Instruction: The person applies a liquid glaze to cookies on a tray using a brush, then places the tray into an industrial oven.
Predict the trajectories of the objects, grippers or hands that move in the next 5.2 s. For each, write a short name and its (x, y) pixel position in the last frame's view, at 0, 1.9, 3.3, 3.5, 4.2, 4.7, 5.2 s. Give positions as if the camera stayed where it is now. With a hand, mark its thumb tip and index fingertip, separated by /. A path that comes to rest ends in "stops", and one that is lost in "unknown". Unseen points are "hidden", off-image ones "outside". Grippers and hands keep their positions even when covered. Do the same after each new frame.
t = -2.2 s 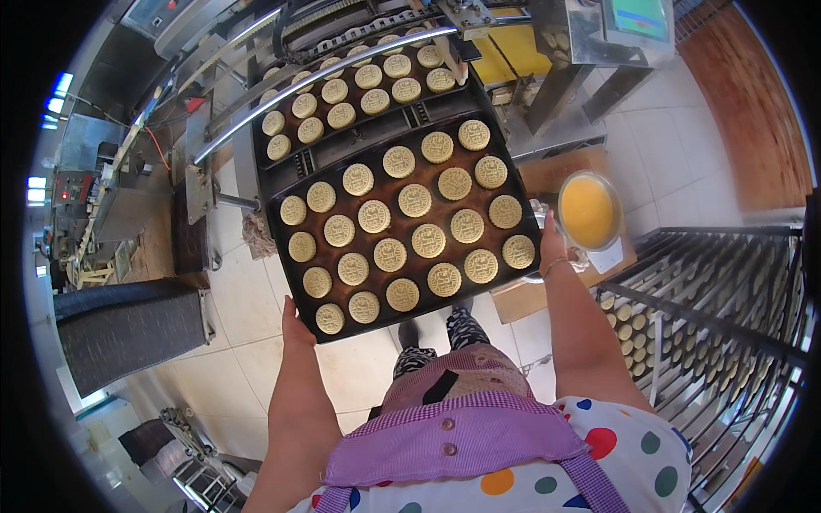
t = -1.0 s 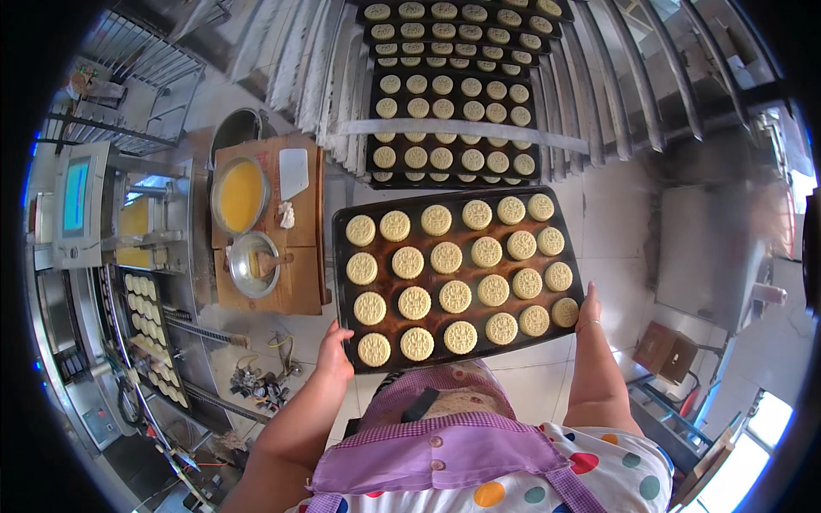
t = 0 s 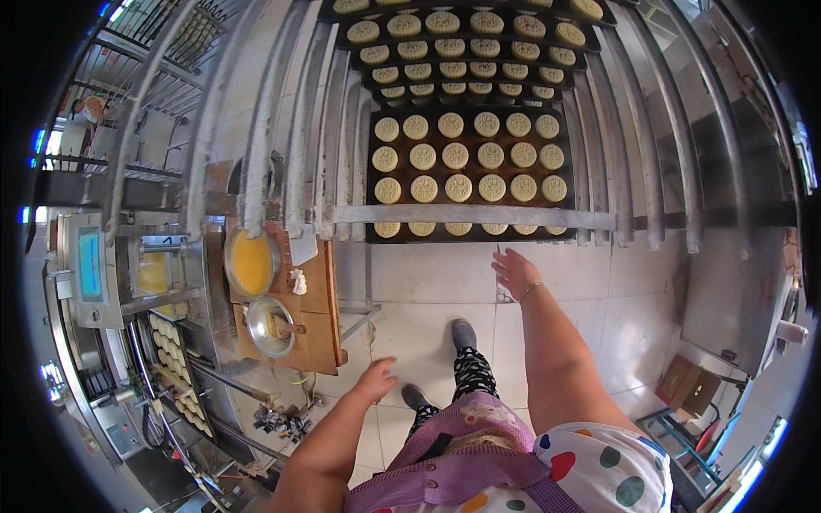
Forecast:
empty black baking tray: hidden (272, 494) (272, 494) (272, 494) (278, 483) (255, 493) (241, 504)
empty black baking tray: hidden hidden hidden hidden hidden (276, 494) outside
left hand: (397, 381)/(394, 361) (358, 496)/(357, 488) (292, 501)/(294, 499) (286, 493)/(288, 492) (297, 474)/(300, 473) (276, 491)/(279, 490) outside
right hand: (509, 256)/(504, 251) (414, 373)/(426, 362) (246, 468)/(246, 466) (246, 460)/(247, 458) (273, 466)/(275, 464) (270, 485)/(273, 478) (251, 491)/(252, 487)

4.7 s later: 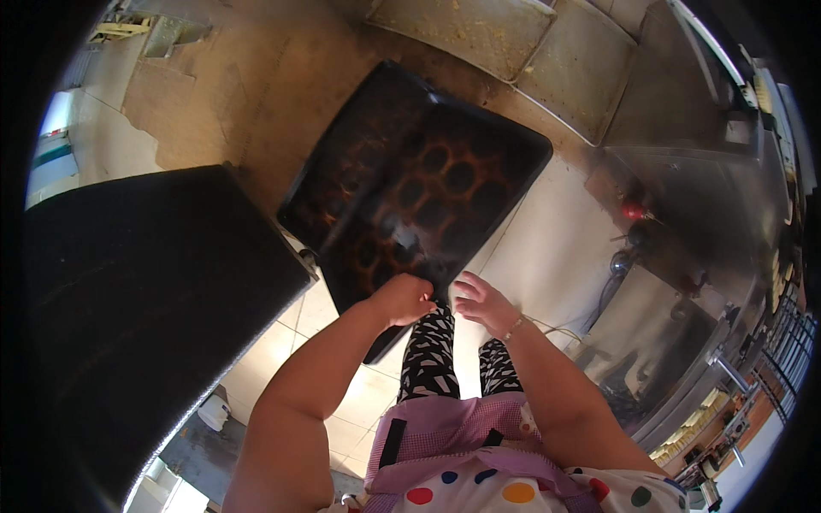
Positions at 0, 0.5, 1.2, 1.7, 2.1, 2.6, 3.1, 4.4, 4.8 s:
empty black baking tray: (430, 212) (474, 319) hidden hidden hidden hidden hidden hidden hidden
empty black baking tray: (372, 205) (278, 231) (706, 324) (771, 290) (774, 262) (797, 312) hidden hidden hidden
left hand: (431, 304)/(424, 298) (218, 334)/(222, 343) (592, 341)/(541, 337) (762, 278)/(753, 267) (775, 283)/(774, 272) unknown
right hand: (461, 305)/(462, 279) (494, 313)/(493, 295) unknown

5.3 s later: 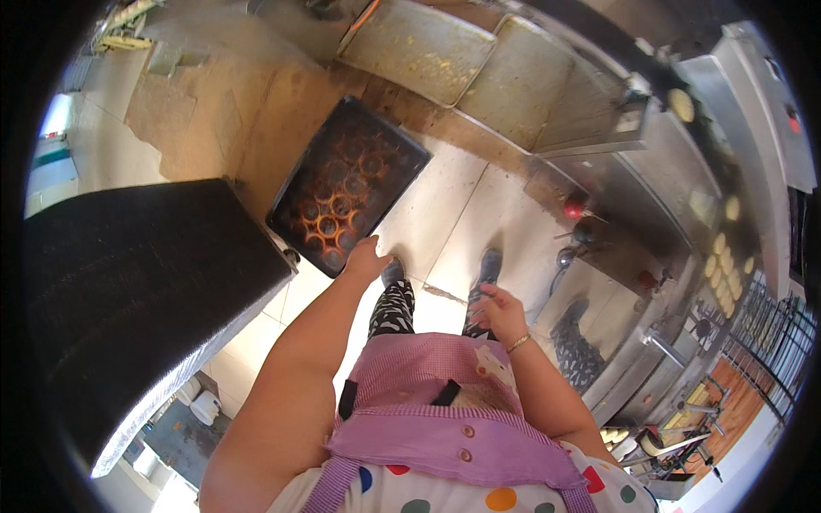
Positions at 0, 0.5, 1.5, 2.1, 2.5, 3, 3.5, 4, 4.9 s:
empty black baking tray: (346, 186) (353, 187) (363, 223) (727, 397) hidden hidden hidden hidden hidden
empty black baking tray: hidden hidden (296, 192) (365, 244) (616, 249) (690, 241) (688, 242) (689, 233) (681, 257)
left hand: (388, 258)/(375, 235) (370, 242)/(370, 243) (255, 243)/(251, 247) (254, 272)/(244, 277) (547, 232)/(519, 221) (646, 240)/(623, 220) (632, 220)/(606, 211) (635, 213)/(612, 205) (614, 228)/(591, 222)
right hand: (486, 298)/(484, 288) (466, 311)/(465, 304) (372, 252)/(379, 241) (676, 423)/(690, 406) (755, 406)/(761, 397) unknown

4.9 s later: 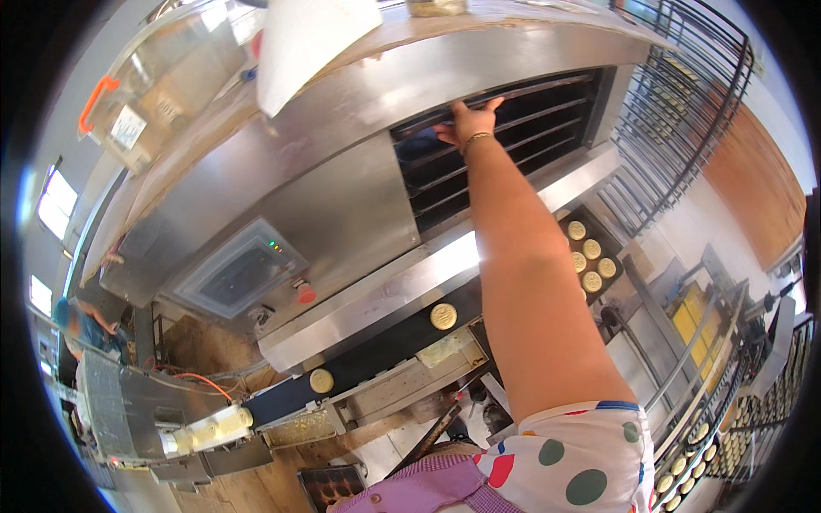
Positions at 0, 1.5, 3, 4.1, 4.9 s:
empty black baking tray: (494, 109) (522, 212) hidden hidden hidden
empty black baking tray: (426, 439) (504, 456) (483, 105) hidden hidden
left hand: (360, 491)/(351, 498) outside/(371, 491) outside unknown
right hand: (451, 106)/(497, 100) (573, 504)/(602, 476) (468, 224)/(484, 211) outside outside

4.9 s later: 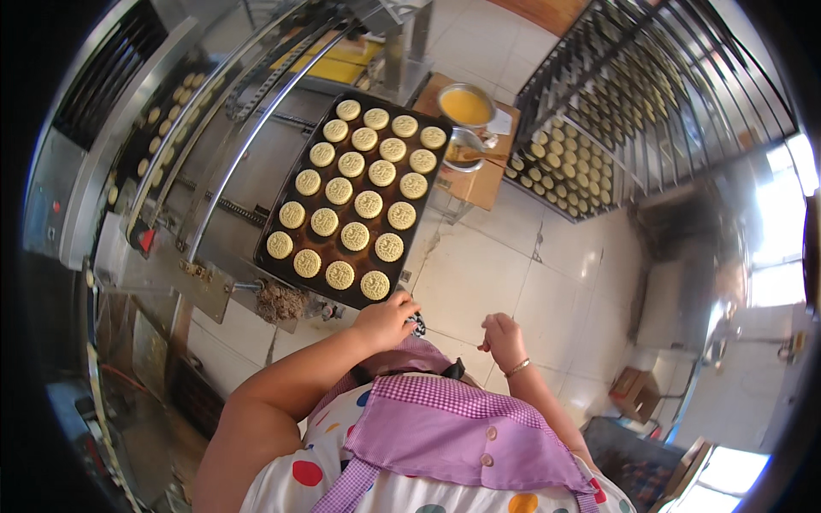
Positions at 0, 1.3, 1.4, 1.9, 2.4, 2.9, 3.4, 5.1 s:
wooden-handled pastry brush: (472, 154) (472, 154) (472, 154) (469, 140) (487, 96) (484, 100) (485, 103) (347, 221)
left hand: (415, 327)/(415, 311) (455, 259)/(444, 245) (460, 259)/(449, 245) (471, 271)/(464, 269) (472, 271)/(465, 272) (467, 276)/(460, 274) (462, 285)/(455, 285) (441, 336)/(434, 333)
right hand: (491, 319)/(485, 325) (498, 162)/(503, 161) (494, 164)/(498, 168) (464, 147)/(460, 143) (481, 105)/(482, 103) (479, 104)/(480, 101) (480, 115)/(474, 104) (345, 228)/(341, 216)

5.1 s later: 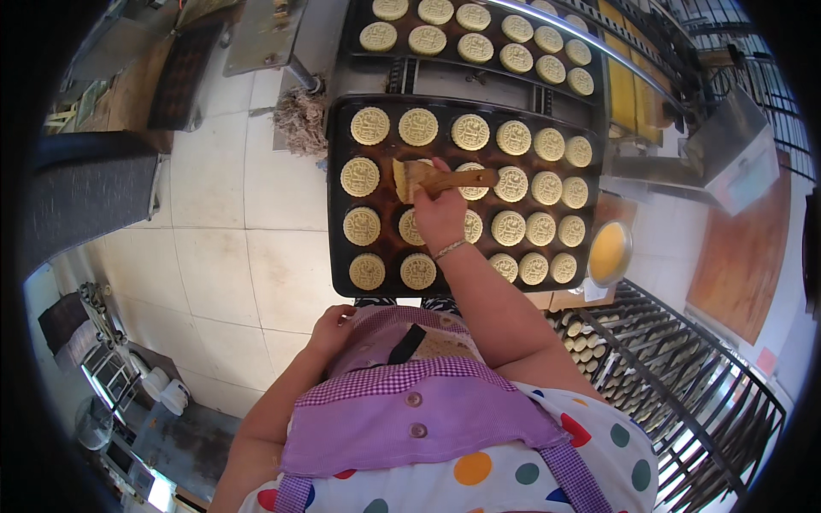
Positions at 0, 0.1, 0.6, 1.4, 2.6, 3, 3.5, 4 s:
wooden-handled pastry brush: (443, 180) (504, 181) (524, 186) (627, 261) (579, 271) (547, 229) (454, 215) (437, 259)
left hand: (351, 324)/(351, 312) (353, 326)/(353, 315) (363, 326)/(362, 314) (410, 336)/(408, 324) (398, 343)/(397, 325) (361, 349)/(360, 333) (347, 343)/(345, 327) (340, 342)/(338, 327)
right hand: (432, 182)/(447, 166) (486, 186)/(500, 173) (506, 194)/(521, 175) (620, 257)/(629, 251) (565, 273)/(585, 253) (528, 233)/(544, 220) (439, 225)/(460, 202) (420, 272)/(430, 266)

